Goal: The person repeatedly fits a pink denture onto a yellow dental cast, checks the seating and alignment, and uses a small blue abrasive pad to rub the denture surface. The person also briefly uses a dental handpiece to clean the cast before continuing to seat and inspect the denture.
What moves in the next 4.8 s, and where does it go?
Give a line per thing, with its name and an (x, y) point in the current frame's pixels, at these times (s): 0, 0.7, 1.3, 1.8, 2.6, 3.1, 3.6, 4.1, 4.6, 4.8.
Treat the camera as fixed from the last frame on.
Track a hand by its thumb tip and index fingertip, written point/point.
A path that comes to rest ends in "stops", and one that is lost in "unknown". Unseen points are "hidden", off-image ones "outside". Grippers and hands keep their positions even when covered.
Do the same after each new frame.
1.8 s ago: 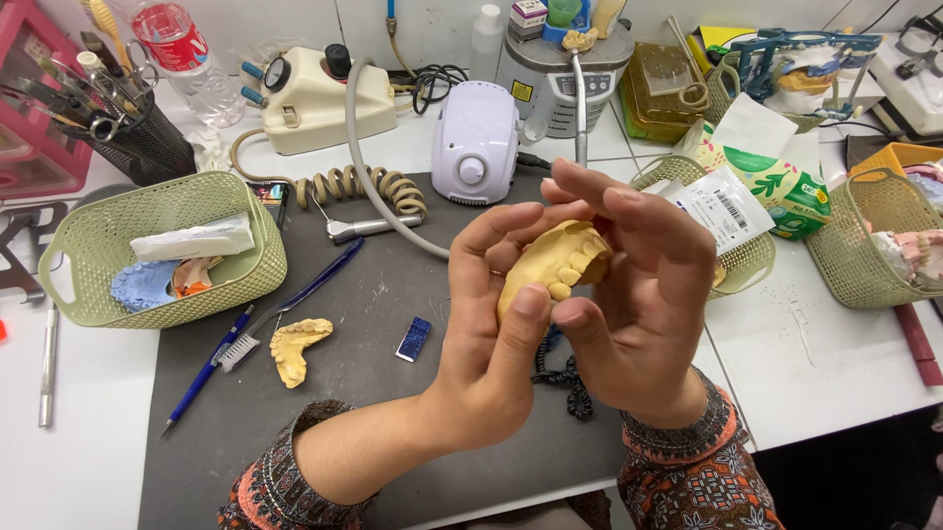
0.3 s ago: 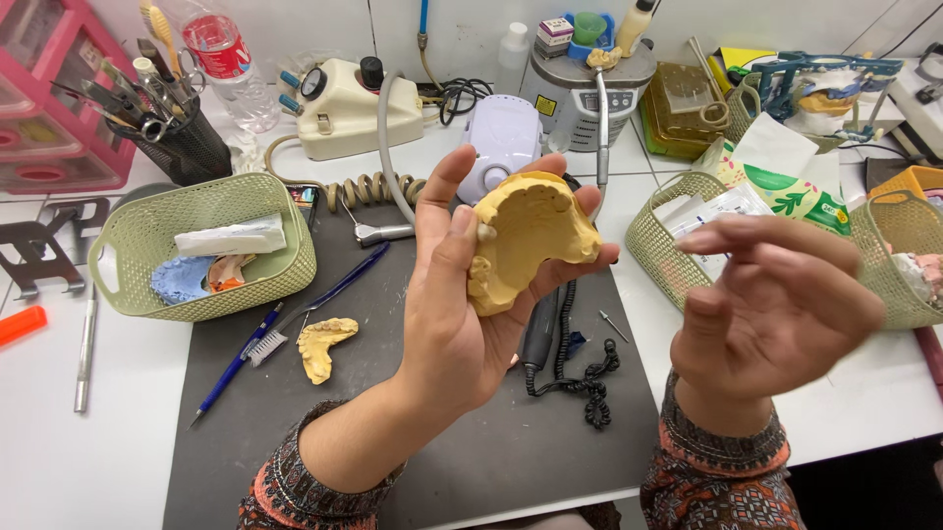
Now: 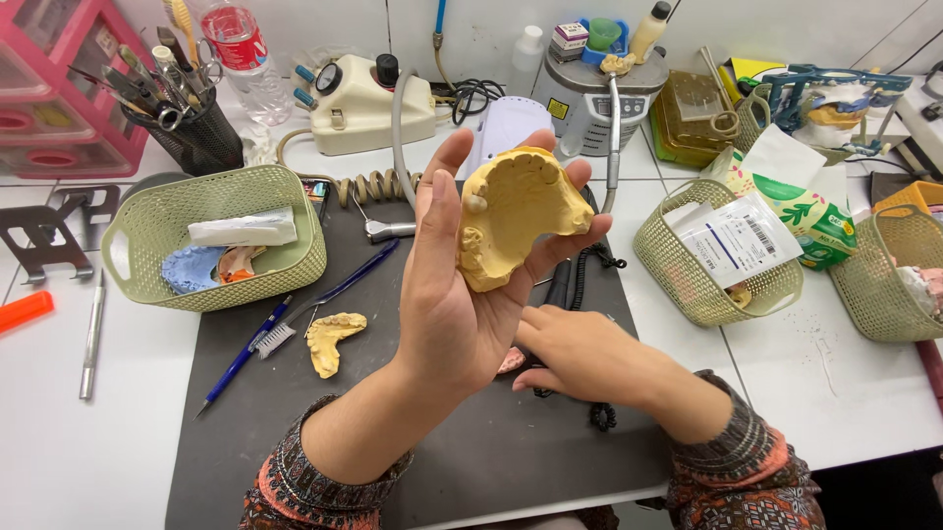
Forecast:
yellow full-arch dental cast: (519, 215) (489, 198) (522, 210) (580, 264) (534, 240) (413, 203) (426, 211) (423, 210) (421, 283) (439, 305)
pink denture model: (510, 359) (521, 268) (723, 233) (914, 262) (762, 206) (478, 325) stops
silver dental handpiece with gray hose: (614, 127) (614, 127) (614, 127) (614, 127) (614, 127) (614, 127) (623, 122) (692, 72) (610, 293) (605, 303)
left hand: (437, 180)/(475, 134) (417, 176)/(428, 123) (463, 186)/(477, 134) (527, 207)/(585, 186) (468, 201)/(514, 159) (332, 181)/(398, 125) (343, 183)/(408, 121) (341, 182)/(393, 129) (335, 240)/(392, 171) (343, 262)/(412, 189)
right hand: (520, 385)/(513, 334) (561, 271)/(535, 244) (667, 277)/(705, 177) outside/(890, 204) (804, 233)/(741, 140) (480, 349)/(470, 300) (598, 160)/(632, 137) (650, 129)/(662, 106) (579, 240)/(594, 220) (586, 235)/(598, 222)

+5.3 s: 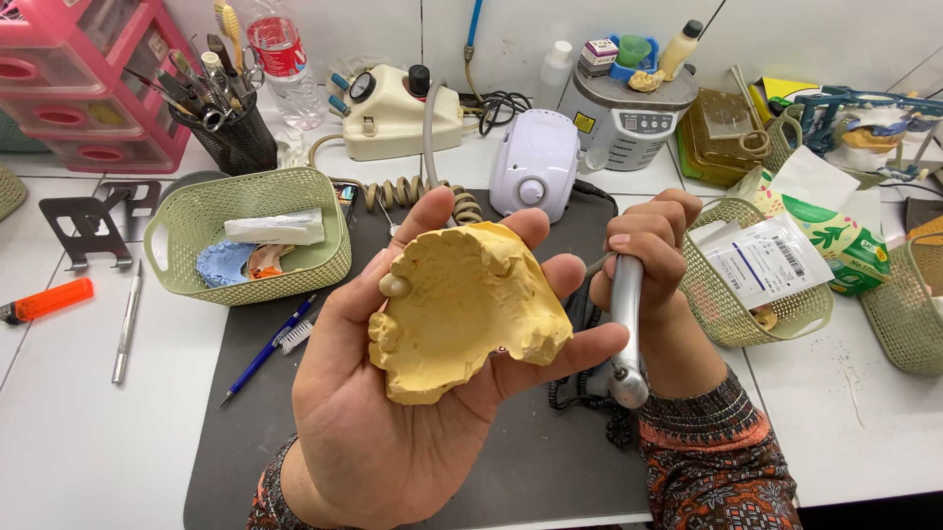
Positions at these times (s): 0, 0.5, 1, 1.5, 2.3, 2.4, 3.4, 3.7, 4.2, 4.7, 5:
yellow full-arch dental cast: (464, 306) (469, 309) (460, 294) (423, 283) (441, 264) (447, 258) (518, 266) (535, 269) (512, 324) (463, 317) (465, 316)
pink denture model: (500, 332) (500, 332) (500, 332) (500, 332) (500, 332) (500, 332) hidden hidden (602, 286) (492, 319) (484, 315)
silver dental handpiece with gray hose: (626, 327) (628, 330) (701, 198) (660, 137) (630, 144) (631, 144) (625, 155) stops
left hand: (380, 262)/(446, 192) (387, 262)/(456, 195) (379, 256)/(450, 188) (334, 247)/(399, 169) (360, 226)/(422, 158) (362, 219)/(424, 156) (445, 221)/(502, 180) (467, 228)/(510, 192) (479, 306)/(490, 273) (452, 321)/(433, 281) (460, 324)/(439, 284)
right hand: (608, 252)/(624, 241) (610, 250)/(628, 242) (644, 205)/(650, 195) (644, 173)/(655, 164) (618, 177)/(635, 155) (618, 177)/(636, 156) (464, 313)/(448, 248) (573, 244)/(534, 227) (628, 314)/(595, 255) (492, 364)/(511, 288) (493, 366)/(508, 292)

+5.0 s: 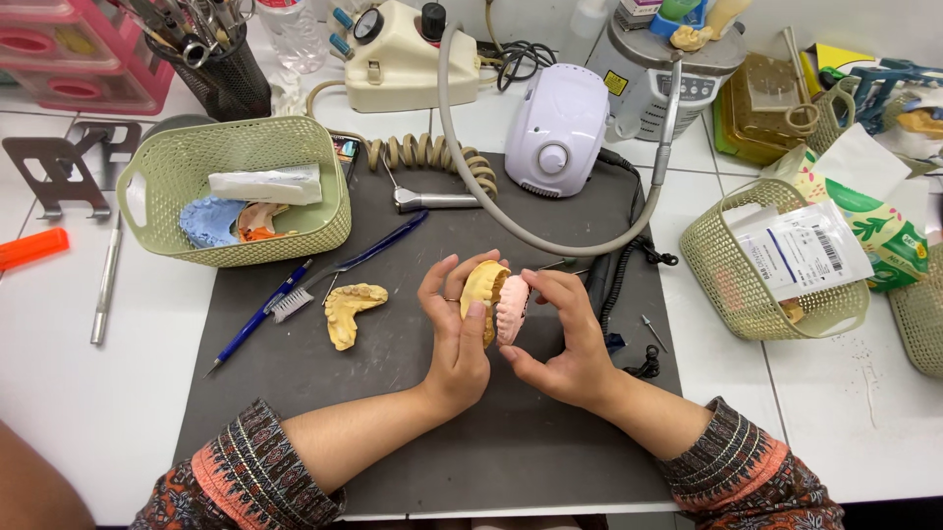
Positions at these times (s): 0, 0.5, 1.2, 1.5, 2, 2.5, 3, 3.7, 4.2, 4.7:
yellow full-arch dental cast: (482, 296) (496, 302) (487, 293) (490, 306) (492, 307) (491, 304) (498, 322) (503, 338) (505, 341) (498, 324)
pink denture model: (511, 308) (614, 210) (549, 314) (526, 320) (521, 315) (516, 312) (524, 322) (531, 331) (536, 335) (527, 321)
left hand: (475, 304)/(455, 259) (488, 314)/(469, 269) (479, 310)/(447, 263) (487, 325)/(459, 281) (489, 328)/(463, 286) (487, 326)/(462, 284) (497, 348)/(471, 312) (505, 374)/(484, 342) (505, 380)/(478, 354) (497, 359)/(477, 330)
right hand: (508, 350)/(533, 274) (625, 240)/(650, 163) (542, 359)/(568, 270) (512, 361)/(550, 290) (512, 353)/(546, 293) (511, 351)/(539, 296) (510, 355)/(545, 312) (506, 361)/(546, 335) (498, 372)/(550, 343) (505, 356)/(541, 318)

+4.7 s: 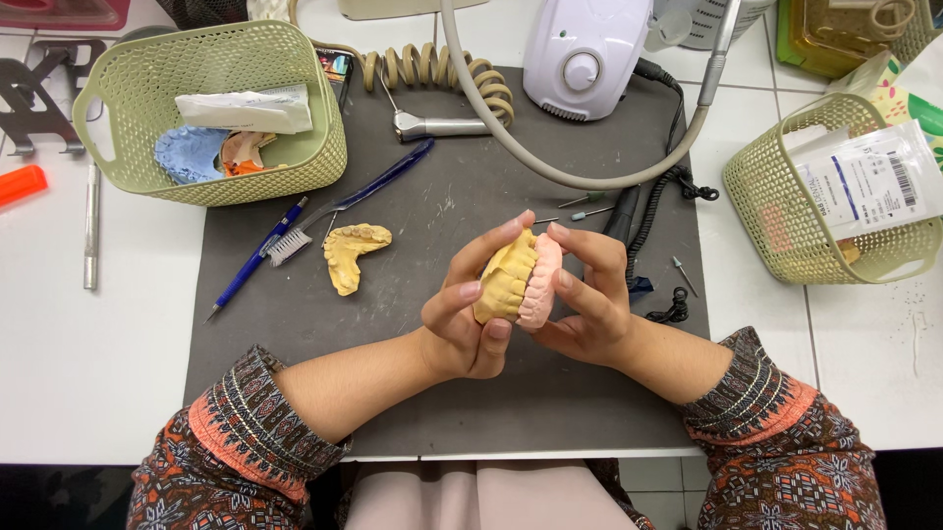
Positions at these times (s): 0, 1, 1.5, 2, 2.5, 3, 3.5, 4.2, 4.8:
yellow full-arch dental cast: (504, 280) (498, 252) (499, 251) (507, 259) (507, 260) (512, 261) (513, 262) (513, 263) (505, 250)
pink denture model: (539, 281) (531, 256) (550, 265) (542, 265) (541, 266) (545, 270) (545, 267) (541, 261) (538, 256)
left hand: (503, 318)/(479, 288) (501, 276)/(470, 237) (503, 276)/(467, 237) (512, 286)/(478, 247) (512, 287)/(483, 250) (513, 291)/(488, 259) (524, 299)/(501, 263) (521, 294)/(499, 264) (516, 271)/(487, 231)
right hand: (512, 310)/(554, 272) (511, 299)/(549, 234) (532, 315)/(574, 226) (528, 313)/(562, 225) (525, 316)/(561, 229) stops

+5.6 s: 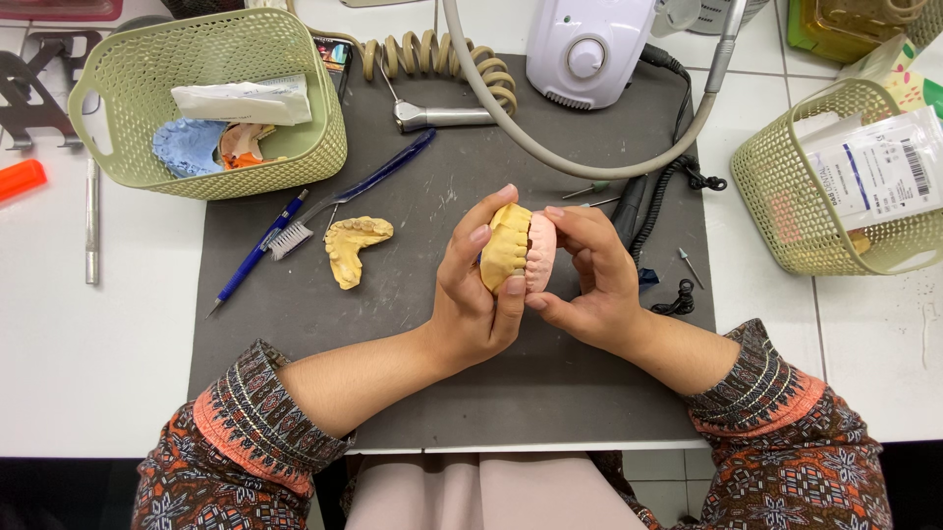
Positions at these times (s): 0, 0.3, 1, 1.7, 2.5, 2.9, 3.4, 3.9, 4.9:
yellow full-arch dental cast: (505, 246) (506, 247) (507, 249) (509, 253) (518, 246) (521, 246) (538, 253) (552, 259) (566, 313)
pink denture model: (541, 252) (541, 253) (542, 255) (542, 261) (548, 264) (549, 267) (556, 283) (564, 289) (568, 351)
left hand: (521, 274)/(485, 230) (522, 276)/(486, 233) (522, 278)/(489, 236) (520, 286)/(489, 250) (522, 282)/(495, 257) (519, 285)/(487, 249) (560, 342)/(515, 231) (560, 313)/(536, 237) (567, 347)/(549, 284)
right hand: (529, 303)/(555, 217) (529, 306)/(556, 218) (528, 307)/(557, 221) (526, 315)/(559, 227) (532, 322)/(568, 234) (533, 323)/(571, 238) (521, 322)/(579, 269) (531, 299)/(570, 296) (544, 363)/(580, 322)

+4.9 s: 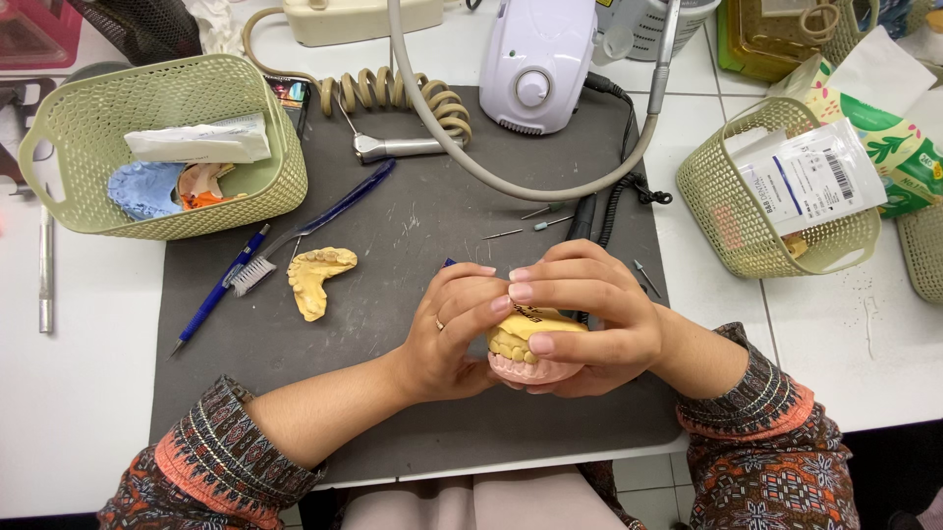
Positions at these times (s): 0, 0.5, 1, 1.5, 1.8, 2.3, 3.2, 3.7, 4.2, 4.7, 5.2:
yellow full-arch dental cast: (528, 333) (533, 346) (544, 367) (541, 365) (546, 359) (545, 354) (542, 366) (573, 381) (581, 335) stops
pink denture model: (532, 370) (540, 387) (546, 411) (547, 410) (551, 405) (551, 401) (561, 419) (594, 444) (599, 394) stops
left hand: (533, 365)/(509, 306) (532, 406)/(518, 307) (540, 436)/(534, 324) (535, 440)/(534, 322) (533, 434)/(539, 315) (524, 425)/(537, 309) (521, 437)/(544, 391) (552, 468)/(573, 415) (547, 408)/(573, 359) (550, 408)/(578, 364) (547, 402)/(576, 356)
right hand: (511, 383)/(536, 341) (527, 411)/(549, 352) (544, 427)/(555, 373) (542, 440)/(558, 366) (546, 455)/(553, 358) (536, 442)/(559, 354) (546, 453)/(563, 366) (576, 476)/(605, 386) (570, 423)/(606, 330) (565, 411)/(596, 322) (567, 427)/(597, 321)

